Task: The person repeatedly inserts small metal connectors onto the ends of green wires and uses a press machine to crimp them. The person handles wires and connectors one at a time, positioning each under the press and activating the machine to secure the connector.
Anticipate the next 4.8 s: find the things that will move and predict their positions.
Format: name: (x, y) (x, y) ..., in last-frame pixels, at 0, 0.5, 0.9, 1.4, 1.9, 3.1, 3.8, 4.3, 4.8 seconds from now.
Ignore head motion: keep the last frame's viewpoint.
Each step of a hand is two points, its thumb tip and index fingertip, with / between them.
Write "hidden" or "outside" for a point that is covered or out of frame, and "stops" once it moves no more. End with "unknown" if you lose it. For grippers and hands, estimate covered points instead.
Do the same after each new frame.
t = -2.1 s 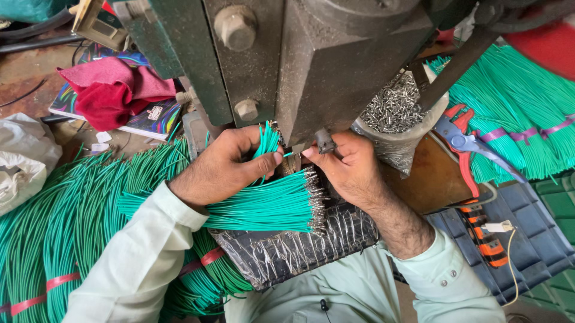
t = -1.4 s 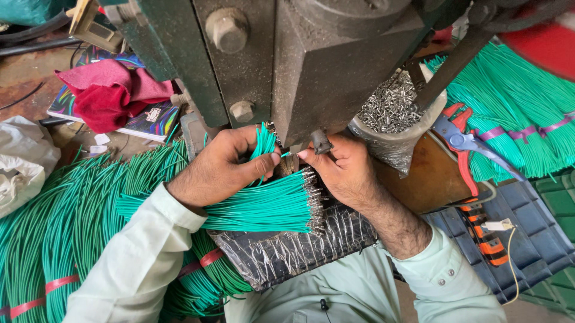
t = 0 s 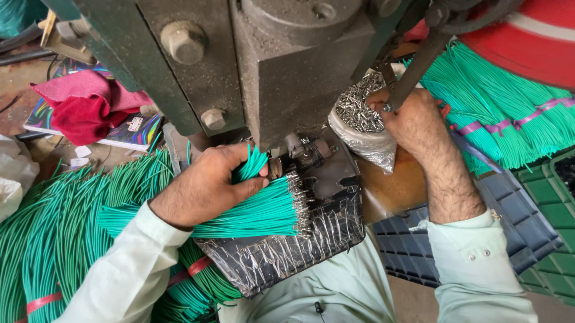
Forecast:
left hand: (262, 186)/(260, 174) (268, 194)/(265, 184) (264, 177)/(264, 168) (263, 169)/(263, 171) (260, 169)/(262, 169) (259, 167)/(263, 166) (258, 167)/(261, 168) (263, 173)/(262, 168) (262, 167)/(261, 172)
right hand: (379, 107)/(372, 100) (332, 192)/(326, 187) (342, 163)/(338, 158) (293, 162)/(296, 161) (290, 162)/(292, 161) (304, 162)/(301, 156) (290, 166)/(289, 163) (326, 183)/(325, 177) (301, 161)/(297, 153)

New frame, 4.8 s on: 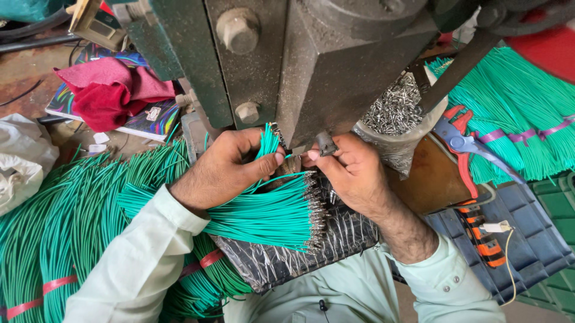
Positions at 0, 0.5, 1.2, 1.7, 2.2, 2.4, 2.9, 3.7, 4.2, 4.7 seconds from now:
left hand: (282, 161)/(280, 166) (280, 161)/(275, 166) (281, 162)/(278, 162) (281, 160)/(280, 165) (279, 161)/(280, 164) (286, 180)/(281, 162) (279, 163)/(277, 163) (279, 164)/(279, 169) (284, 180)/(281, 164) (281, 164)/(279, 165)
right hand: (319, 156)/(316, 149) (309, 157)/(309, 156) (340, 176)/(335, 172) (310, 158)/(314, 158) (306, 160)/(307, 159) (325, 175)/(319, 168) (342, 169)/(341, 163) (307, 157)/(310, 157) (330, 181)/(322, 173) (330, 157)/(324, 154)

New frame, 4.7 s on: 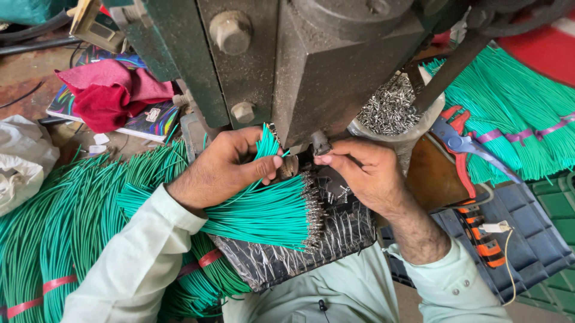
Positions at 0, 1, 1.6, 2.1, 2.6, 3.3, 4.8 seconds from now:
left hand: (279, 164)/(277, 165) (278, 171)/(277, 164) (279, 167)/(278, 164) (276, 167)/(278, 166) (279, 177)/(280, 164) (277, 166)/(275, 167) (279, 168)/(279, 166)
right hand: (328, 157)/(321, 154) (310, 168)/(307, 164) (330, 161)/(327, 156) (305, 160)/(312, 161) (315, 172)/(308, 166) (332, 159)/(328, 155) (336, 168)/(330, 160)

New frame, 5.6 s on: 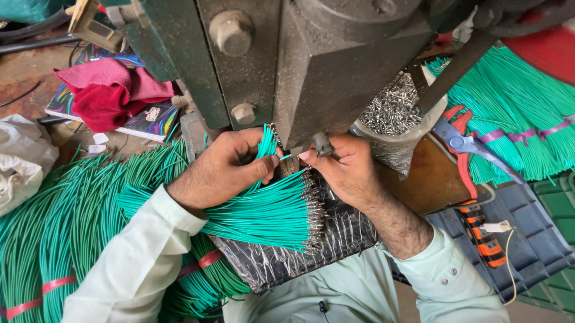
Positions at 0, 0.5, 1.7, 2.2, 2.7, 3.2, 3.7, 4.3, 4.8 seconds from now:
right hand: (306, 156)/(310, 158) (303, 156)/(309, 159) (344, 162)/(338, 154) (303, 155)/(308, 156) (304, 161)/(302, 156) (339, 189)/(341, 184) (305, 156)/(309, 155) (309, 171)/(304, 164) (332, 173)/(329, 169)

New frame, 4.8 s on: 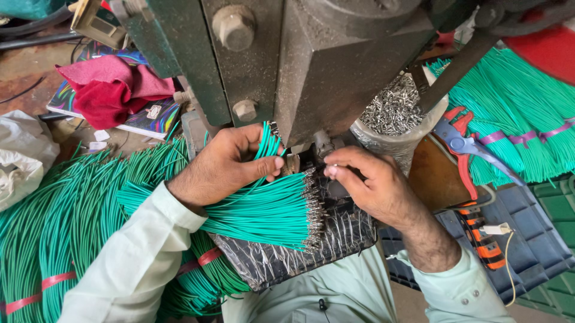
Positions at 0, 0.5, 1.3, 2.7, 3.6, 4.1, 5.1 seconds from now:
left hand: (279, 165)/(281, 161) (279, 161)/(281, 164) (268, 161)/(276, 145) (280, 159)/(277, 165) (285, 181)/(279, 164) (281, 165)/(277, 163) (280, 159)/(278, 163)
right hand: (335, 171)/(332, 167) (308, 158)/(314, 161) (356, 200)/(352, 189) (310, 156)/(311, 156) (400, 107)/(396, 98) (356, 182)/(353, 176) (318, 156)/(317, 152)

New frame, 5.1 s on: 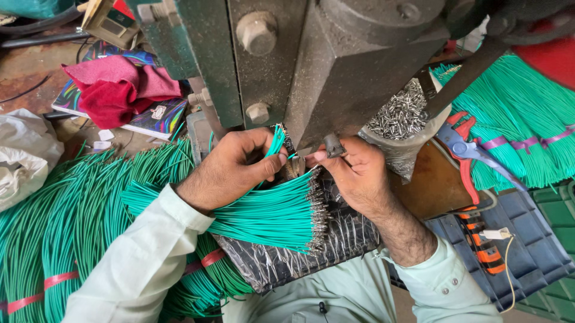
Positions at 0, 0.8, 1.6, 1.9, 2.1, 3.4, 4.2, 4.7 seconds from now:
left hand: (283, 161)/(281, 165) (288, 172)/(285, 165) (284, 159)/(282, 165) (282, 161)/(283, 165) (281, 164)/(279, 167) (283, 163)/(284, 165) (287, 180)/(284, 166) (282, 162)/(282, 163)
right hand: (321, 158)/(319, 154) (337, 183)/(332, 176) (321, 161)/(322, 154) (311, 160)/(318, 163) (313, 157)/(313, 158) (314, 158)/(318, 158) (345, 180)/(338, 173) (337, 159)/(335, 152)

